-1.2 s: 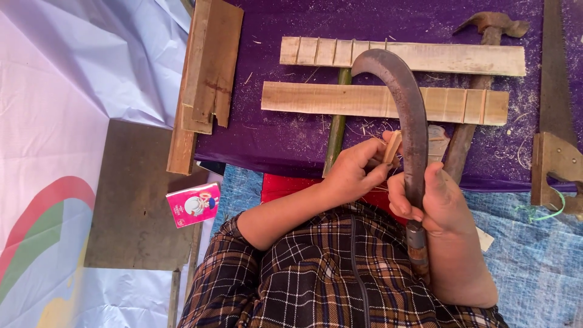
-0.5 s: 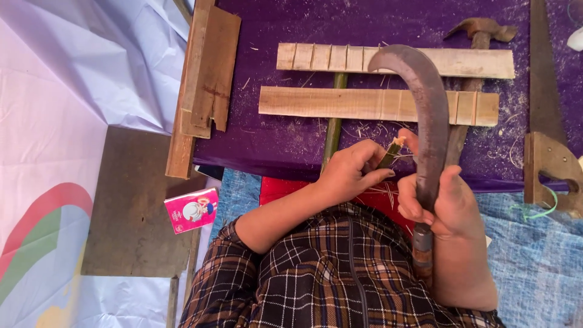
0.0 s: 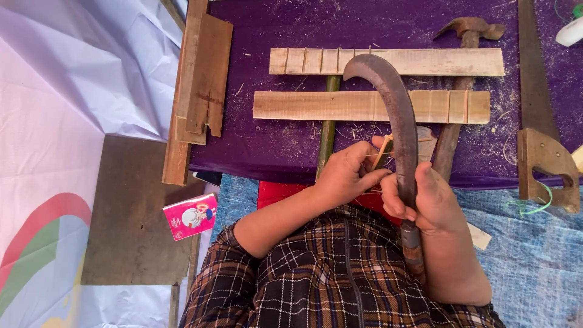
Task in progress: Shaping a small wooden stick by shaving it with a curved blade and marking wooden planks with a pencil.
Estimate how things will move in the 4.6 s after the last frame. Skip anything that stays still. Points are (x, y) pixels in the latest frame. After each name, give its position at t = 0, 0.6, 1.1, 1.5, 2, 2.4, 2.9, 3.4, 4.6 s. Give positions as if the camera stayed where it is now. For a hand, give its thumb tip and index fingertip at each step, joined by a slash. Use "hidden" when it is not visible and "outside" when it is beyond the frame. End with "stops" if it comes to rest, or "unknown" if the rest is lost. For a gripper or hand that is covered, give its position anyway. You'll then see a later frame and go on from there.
curved sickle blade: (404, 141) (406, 140) (395, 144) (397, 143) (393, 142) (392, 144) (391, 146) (393, 149) (396, 144)
small bamboo stick: (383, 153) (379, 156) (374, 158) (374, 158) (373, 160) (371, 159) (369, 158) (372, 161) (374, 166)
left hand: (386, 173)/(375, 162) (393, 166)/(395, 177) (388, 171)/(399, 176) (393, 162)/(394, 176) (384, 164)/(385, 173) (384, 159)/(383, 163) (378, 159)/(380, 156) (378, 162)/(381, 161) (366, 159)/(369, 152)
right hand: (439, 162)/(400, 214) (431, 164)/(401, 215) (418, 167)/(365, 141) (418, 168)/(375, 156) (419, 165)/(400, 212) (417, 169)/(399, 214) (419, 167)/(399, 214) (409, 183)/(398, 218) (385, 185)/(384, 148)

